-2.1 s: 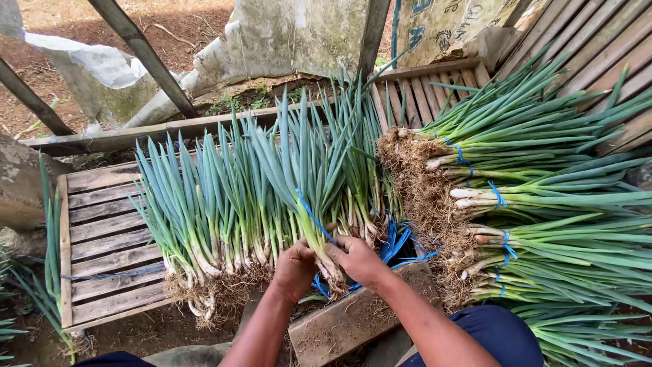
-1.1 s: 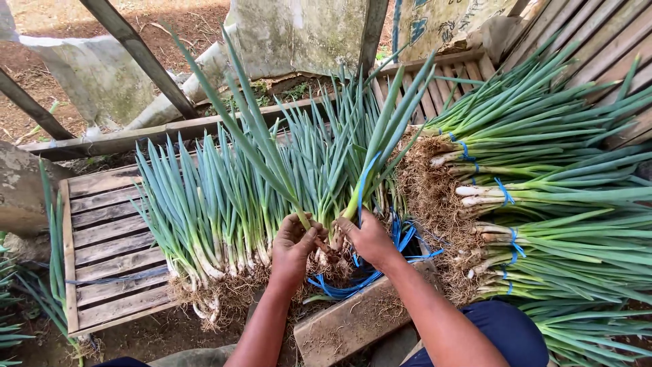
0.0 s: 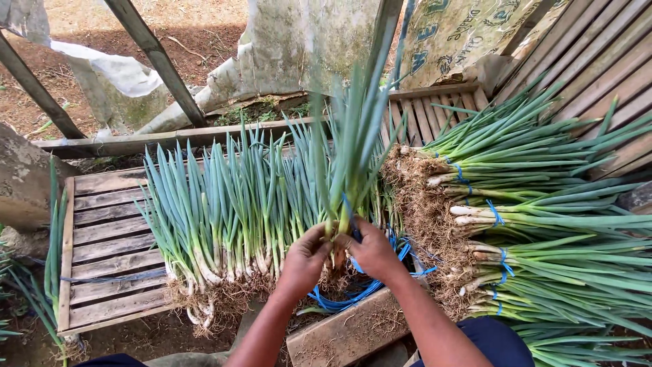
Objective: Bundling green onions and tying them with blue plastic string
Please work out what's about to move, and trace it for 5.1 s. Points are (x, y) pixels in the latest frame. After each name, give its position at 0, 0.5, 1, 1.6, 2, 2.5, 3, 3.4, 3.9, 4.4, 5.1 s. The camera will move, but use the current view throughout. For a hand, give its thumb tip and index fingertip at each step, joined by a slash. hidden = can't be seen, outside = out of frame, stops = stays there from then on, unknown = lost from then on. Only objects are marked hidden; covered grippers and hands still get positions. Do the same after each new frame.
bunch of green onions: (341, 183) (351, 186) (330, 188) (370, 217) (376, 233) (376, 261) (342, 230) (347, 231) (333, 254) (308, 231) (312, 221)
strip of blue plastic string: (350, 216) (350, 232) (347, 215) (312, 237) (392, 243) (384, 237) (364, 217) (381, 241) (304, 259) (351, 217) (380, 219)
left hand: (332, 246)/(336, 224) (334, 260)/(334, 223) (324, 253)/(324, 229) (330, 271)/(333, 263) (308, 273)/(317, 215) (279, 254)/(294, 205) (281, 260)/(292, 211) (303, 263)/(298, 214) (314, 264)/(330, 251) (292, 246)/(312, 270) (311, 250)/(325, 254)
right hand: (334, 233)/(334, 230) (330, 238)/(333, 236) (357, 227)/(347, 228) (350, 242)/(328, 227) (338, 251)/(340, 253) (311, 258)/(314, 248) (337, 242)/(346, 240) (338, 244)/(344, 236) (334, 254)/(328, 245) (292, 289)/(283, 297) (320, 236)/(316, 234)

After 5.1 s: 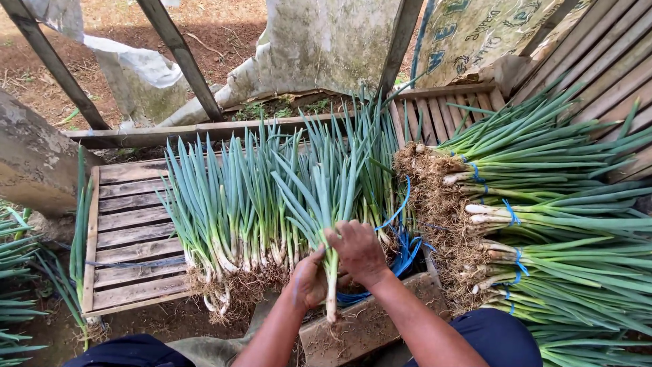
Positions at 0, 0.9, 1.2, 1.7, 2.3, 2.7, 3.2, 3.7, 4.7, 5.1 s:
bunch of green onions: (326, 216) (304, 202) (307, 205) (306, 205) (270, 203) (260, 199) (296, 218) (287, 219) (250, 222) (253, 223)
strip of blue plastic string: (393, 216) (319, 228) (345, 213) (334, 227) (345, 246) (336, 239) (330, 247) (356, 224) (321, 241) (340, 215)
left hand: (325, 245)/(338, 250) (322, 227)/(327, 217) (320, 230)/(326, 211) (324, 229)/(329, 220) (294, 218)/(294, 202) (284, 214)/(289, 208) (312, 239)/(322, 241) (312, 242)/(310, 249) (266, 240)/(283, 243) (279, 238)/(295, 241)
right hand: (334, 231)/(330, 229) (327, 270)/(327, 254) (338, 263)/(338, 249) (328, 263)/(331, 252) (332, 268)/(331, 263) (345, 277)/(343, 266) (329, 272)/(332, 268) (357, 228)/(349, 231) (308, 251)/(318, 245) (330, 236)/(331, 233)

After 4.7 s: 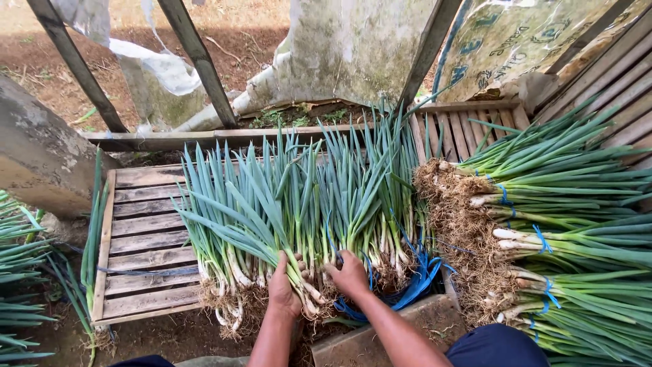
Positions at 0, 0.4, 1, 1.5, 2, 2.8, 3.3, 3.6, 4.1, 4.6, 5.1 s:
bunch of green onions: (267, 232) (271, 234) (297, 232) (279, 231) (282, 229) (301, 232) (274, 226) (252, 227) (252, 225) (270, 222) (279, 222)
strip of blue plastic string: (338, 255) (362, 231) (332, 262) (362, 240) (380, 243) (336, 272) (355, 243) (353, 254) (342, 262) (319, 301) (322, 325)
left hand: (282, 252)/(299, 255) (296, 250)/(312, 254) (324, 255)/(326, 258) (301, 240)/(313, 248) (298, 238)/(312, 244) (330, 255)/(331, 249) (305, 237)/(310, 234) (292, 234)/(289, 227) (292, 233)/(289, 227) (301, 233)/(302, 239) (305, 235)/(313, 239)
right hand: (324, 265)/(335, 259) (351, 253)/(352, 249) (332, 299)/(335, 290) (349, 277)/(353, 273) (356, 283)/(362, 277) (342, 297)/(340, 281) (377, 266)/(365, 263) (329, 324)/(345, 255) (345, 297)/(346, 284) (352, 311)/(360, 318) (358, 324)/(372, 333)

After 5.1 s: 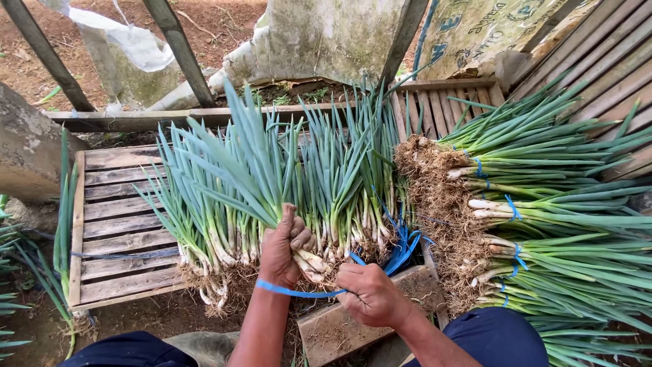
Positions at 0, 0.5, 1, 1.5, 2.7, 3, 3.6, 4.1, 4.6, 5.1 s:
bunch of green onions: (260, 196) (262, 199) (231, 206) (217, 224) (205, 221) (215, 220) (232, 199) (255, 217) stops
strip of blue plastic string: (306, 294) (311, 301) (316, 253) (338, 237) (352, 287) (339, 248) (335, 288) (373, 209) (330, 216) (332, 228)
left hand: (286, 208)/(295, 212) (289, 206)/(294, 222) (286, 212)/(283, 210) (309, 229)/(298, 224) (234, 214)/(245, 213) (263, 220)/(274, 228) (265, 211)/(268, 215) (285, 230)/(286, 245) (294, 237)/(293, 246) (293, 241)/(295, 245)
right hand: (341, 291)/(355, 299) (344, 295)/(358, 306) (348, 271)/(352, 285) (344, 241)/(346, 253) (374, 262)/(364, 275) (329, 267)/(328, 281) (345, 320)/(348, 302) (360, 236)/(365, 230) (330, 236)/(339, 230) (338, 239)/(341, 235)

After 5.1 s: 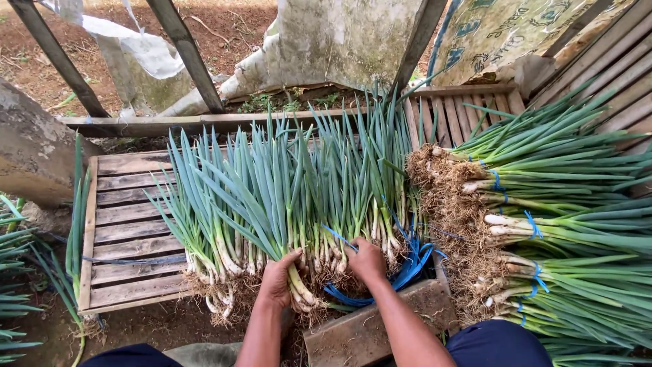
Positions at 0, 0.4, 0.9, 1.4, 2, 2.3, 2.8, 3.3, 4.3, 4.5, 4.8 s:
bunch of green onions: (267, 226) (263, 228) (269, 235) (267, 237) (263, 234) (260, 230) (254, 220) (269, 229) (272, 229) (265, 224) (251, 225)
strip of blue plastic string: (341, 239) (342, 225) (316, 220) (294, 259) (329, 222) (305, 255) (386, 223) (335, 231) (315, 279) (324, 269) (340, 262)
left hand: (301, 252)/(302, 256) (301, 253)/(301, 255) (296, 254)/(296, 252) (287, 255)/(297, 245) (292, 246)/(294, 244) (291, 245)/(295, 246) (296, 236)/(290, 244) (302, 248)/(302, 259) (301, 249)/(307, 247) (300, 245)/(302, 245) (295, 242)/(295, 243)
right hand: (347, 250)/(350, 246) (344, 241)/(351, 235) (323, 260)/(325, 252) (303, 283)/(309, 284) (348, 244)/(325, 265) (305, 288)/(313, 279) (373, 239)/(374, 246) (334, 254)/(343, 243) (340, 294)/(326, 275) (347, 283)/(333, 274) (374, 257)/(357, 249)

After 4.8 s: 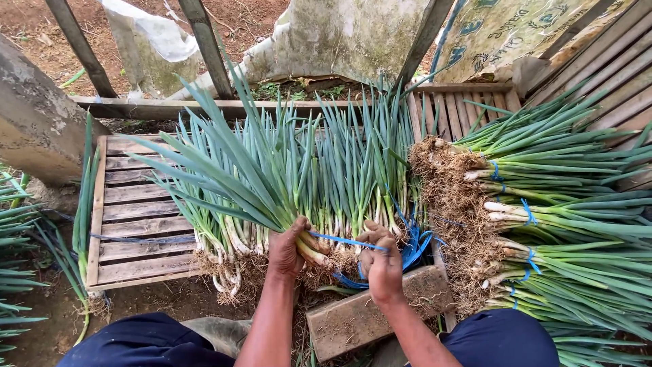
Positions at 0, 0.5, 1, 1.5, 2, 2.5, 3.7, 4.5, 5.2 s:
bunch of green onions: (263, 204) (262, 201) (265, 202) (167, 189) (242, 204) (230, 199) (317, 216) (310, 220) (312, 223)
strip of blue plastic string: (348, 242) (310, 265) (314, 241) (384, 229) (346, 218) (329, 279) (347, 219) (326, 233) (329, 240)
left hand: (305, 221)/(304, 224) (299, 215)/(303, 222) (312, 211)/(323, 228) (208, 185)/(222, 191) (294, 210)/(298, 214) (260, 197)/(265, 199) (342, 244)/(345, 241) (313, 237)/(338, 246) (333, 241)/(335, 248)
right hand: (382, 236)/(364, 230) (348, 267)/(341, 250) (359, 253)/(351, 255) (377, 240)/(371, 252) (334, 263)/(356, 246) (354, 322)/(354, 335) (337, 252)/(344, 243) (336, 260)/(337, 255) (342, 268)/(340, 253)

